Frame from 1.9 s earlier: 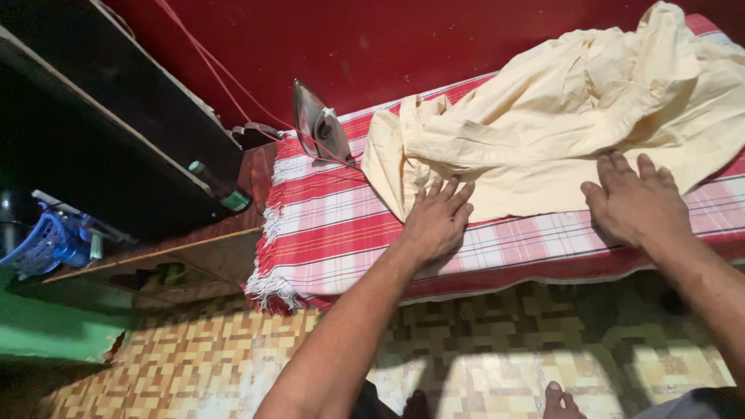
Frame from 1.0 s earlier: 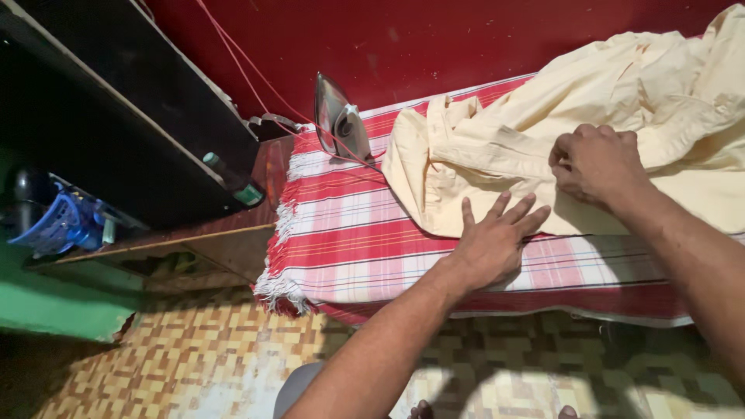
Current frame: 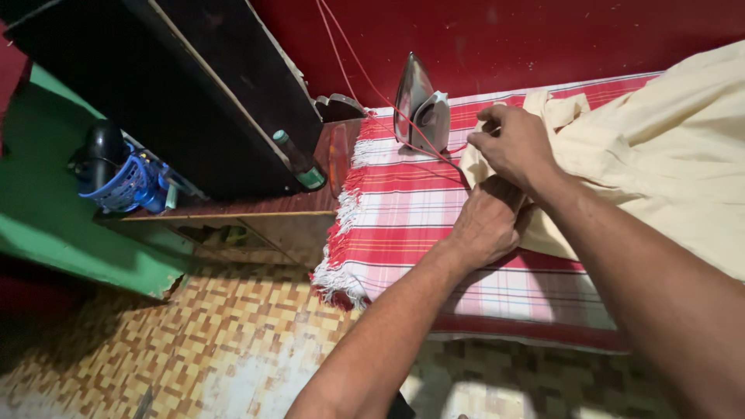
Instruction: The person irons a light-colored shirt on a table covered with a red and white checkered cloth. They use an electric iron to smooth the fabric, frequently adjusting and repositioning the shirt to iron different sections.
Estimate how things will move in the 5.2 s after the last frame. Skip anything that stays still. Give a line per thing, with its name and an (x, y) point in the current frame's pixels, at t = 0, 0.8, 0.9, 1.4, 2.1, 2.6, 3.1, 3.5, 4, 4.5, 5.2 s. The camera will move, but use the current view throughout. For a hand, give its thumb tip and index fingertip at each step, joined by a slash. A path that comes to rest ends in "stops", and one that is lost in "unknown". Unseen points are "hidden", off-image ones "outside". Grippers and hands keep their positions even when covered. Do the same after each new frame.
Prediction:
pale yellow shirt: (652, 157) (534, 117) (530, 121) (497, 162) (574, 195) (549, 166) (549, 166) (549, 166) (549, 166) (549, 166) (553, 180)
electric iron: (421, 111) (417, 106) (416, 104) (431, 5) (523, 13) (485, 95) (499, 85) (519, 63) (555, 57) (551, 67) (560, 69)
red and black power cord: (390, 107) (390, 107) (390, 107) (390, 107) (390, 107) (390, 107) (398, 120) (320, 69) (285, 33) (344, 96) (338, 98)
left hand: (531, 210)/(530, 193) (514, 191)/(509, 171) (515, 191)/(510, 181) (513, 187)/(511, 174) (484, 124)/(474, 128) (440, 133)/(407, 144) (422, 117)/(427, 129) (336, 57)/(361, 74) (306, 18)/(338, 29) (386, 113)/(381, 124) (431, 133)/(414, 121)
right hand: (472, 138)/(484, 117) (426, 127)/(433, 119) (424, 120)/(434, 112) outside (534, 16)/(544, 11) (496, 102)/(509, 89) (506, 95)/(518, 88) (529, 73)/(541, 69) (564, 66)/(582, 59) (563, 77)/(580, 69) (564, 75)/(582, 65)

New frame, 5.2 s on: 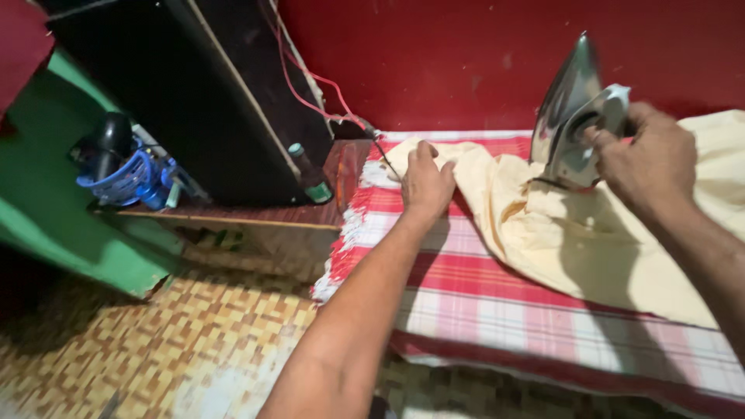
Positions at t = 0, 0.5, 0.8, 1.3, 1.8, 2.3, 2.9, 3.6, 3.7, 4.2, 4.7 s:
pale yellow shirt: (634, 233) (653, 241) (647, 241) (632, 239) (619, 236) (609, 222) (644, 240) (683, 230) (679, 230) (667, 234) (667, 234)
electric iron: (579, 126) (564, 142) (567, 147) (558, 153) (555, 153) (564, 141) (586, 119) (642, 36) (628, 51) (594, 152) (603, 154)
red and black power cord: (367, 130) (367, 130) (367, 130) (367, 130) (367, 130) (367, 130) (367, 130) (367, 130) (367, 130) (408, 145) (407, 130)
left hand: (447, 169)/(431, 156) (458, 163)/(456, 152) (483, 173)/(454, 157) (438, 183)/(433, 174) (447, 182)/(445, 176) (480, 139)/(474, 128) (497, 184)/(481, 172) (535, 176)/(531, 147) (537, 187)/(521, 157) (441, 163)/(397, 165) (415, 141)/(425, 146)
right hand: (586, 132)/(602, 125) (576, 152)/(592, 145) (577, 155)/(590, 150) (572, 161)/(582, 153) (567, 163)/(580, 155) (573, 151)/(587, 149) (601, 127)/(615, 128) (669, 17)/(669, 21) (655, 42)/(661, 43) (607, 153)/(625, 141) (618, 157)/(637, 156)

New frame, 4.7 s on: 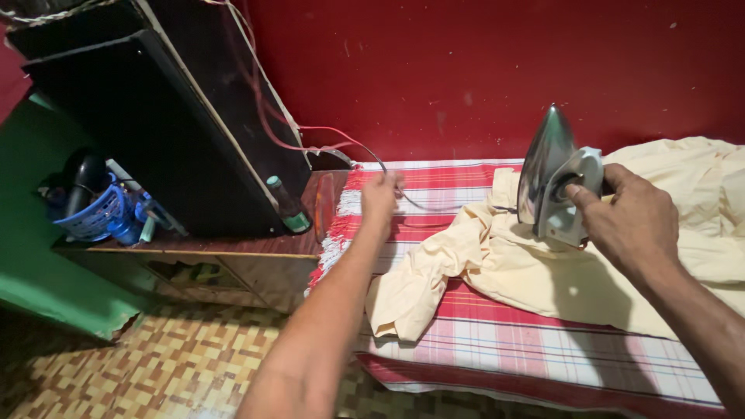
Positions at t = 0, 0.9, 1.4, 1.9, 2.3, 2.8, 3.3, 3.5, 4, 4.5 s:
pale yellow shirt: (605, 256) (638, 243) (644, 240) (630, 242) (624, 234) (625, 237) (628, 241) (624, 235) (641, 240) (677, 245)
electric iron: (559, 186) (621, 308) (616, 320) (561, 302) (551, 301) (524, 298) (641, 335) (602, 312) (623, 322) (725, 375)
red and black power cord: (382, 166) (436, 214) (492, 238) stops
left hand: (392, 173)/(402, 177) (477, 230)/(455, 227) (488, 295)/(497, 247) (484, 307)/(482, 237) (470, 269)/(474, 234) (484, 236)/(486, 214) (500, 296)/(498, 276) (497, 299)/(499, 275) (507, 293)/(510, 279) (581, 312)/(577, 306)
right hand: (570, 189)/(588, 188) (626, 278)/(640, 266) (600, 280)/(625, 285) (547, 269)/(567, 274) (533, 262)/(551, 261) (502, 266)/(507, 250) (635, 298)/(611, 276) (589, 269)/(607, 271) (603, 272)/(622, 274) (710, 309)/(723, 314)

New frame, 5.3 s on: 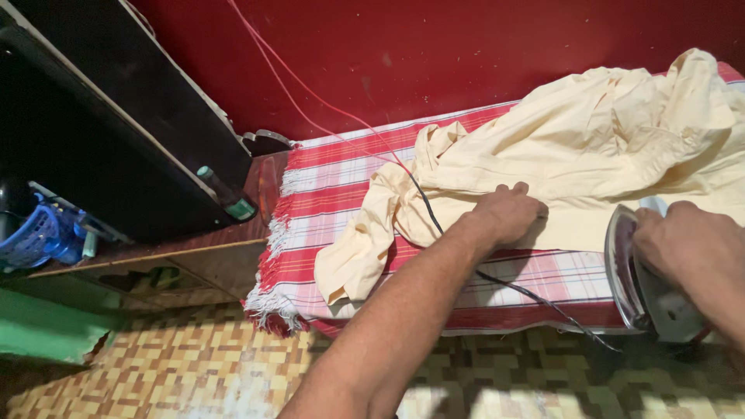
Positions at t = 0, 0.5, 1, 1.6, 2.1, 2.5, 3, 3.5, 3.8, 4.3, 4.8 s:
pale yellow shirt: (565, 157) (576, 139) (579, 140) (573, 145) (580, 136) (569, 157) (576, 150) (566, 152) (565, 153) (565, 155) (573, 153)
electric iron: (650, 274) (632, 292) (643, 285) (652, 254) (632, 235) (653, 232) (647, 223) (647, 223) (647, 218) (647, 220) (658, 232)
left hand: (528, 223)/(544, 218) (651, 189)/(656, 147) (653, 183)/(640, 173) (615, 199)/(606, 176) (632, 160)/(607, 157) (696, 207)/(638, 201) (680, 199)/(635, 200) (681, 200)/(632, 197) (681, 195)/(634, 198) (679, 199)/(630, 200) (695, 211)/(636, 206)
right hand: (643, 216)/(659, 228) (636, 232)/(664, 250) (653, 223)/(681, 247) (673, 187)/(691, 213) (662, 169)/(683, 194) (740, 222)/outside (725, 214)/(719, 203) (684, 213)/(704, 211) (730, 216)/(737, 220) (740, 221)/outside outside

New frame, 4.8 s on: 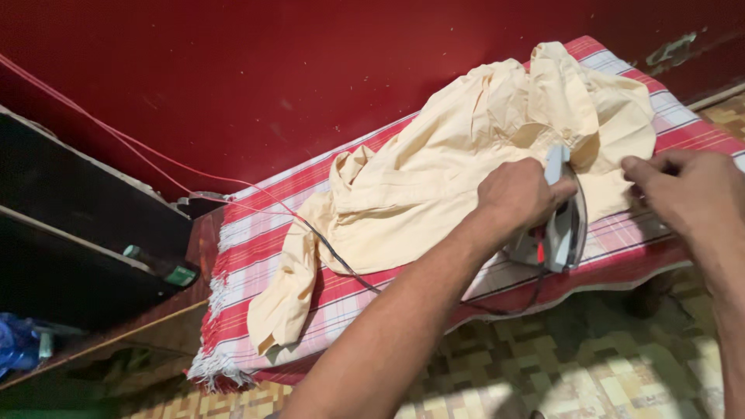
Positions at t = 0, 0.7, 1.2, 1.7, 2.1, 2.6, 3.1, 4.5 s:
pale yellow shirt: (471, 157) (476, 158) (471, 163) (462, 168) (440, 164) (430, 169) (436, 162) (447, 149)
electric iron: (556, 215) (574, 204) (604, 200) (525, 233) (443, 242) (403, 259) (433, 262) (414, 208)
left hand: (577, 190)/(534, 194) (505, 231)/(484, 216) (461, 255)/(433, 229) (439, 269)/(420, 245) (367, 226)/(372, 226) (347, 224)/(351, 222) (369, 212)/(371, 213) (387, 215)/(383, 212)
right hand: (626, 166)/(641, 189) (571, 169)/(600, 164) (583, 168)/(593, 165) (512, 206)/(517, 205) (431, 215)/(439, 211) (392, 236)/(400, 230) (411, 236)/(426, 222) (427, 209)/(433, 194)

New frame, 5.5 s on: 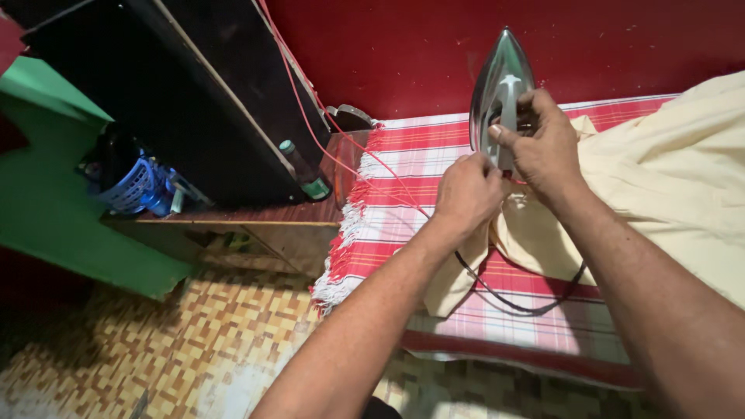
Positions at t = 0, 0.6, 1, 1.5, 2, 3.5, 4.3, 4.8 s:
electric iron: (501, 105) (452, 92) (454, 105) (461, 125) stops
red and black power cord: (425, 215) (408, 192) (408, 201) (402, 225) (422, 233) (367, 175) (385, 207) (385, 207)
left hand: (496, 172)/(489, 171) (477, 183)/(471, 176) (471, 195)/(466, 190) (506, 203)/(500, 196) (472, 238)/(471, 227) (349, 160)/(349, 156) (575, 227)/(563, 210) (605, 219)/(596, 198)
right hand: (494, 128)/(513, 109) (446, 121)/(461, 102) (440, 150)/(458, 135) (517, 155)/(525, 137) (569, 204)/(574, 192) (465, 281)/(456, 246) (641, 226)/(651, 166) (630, 221)/(657, 181)

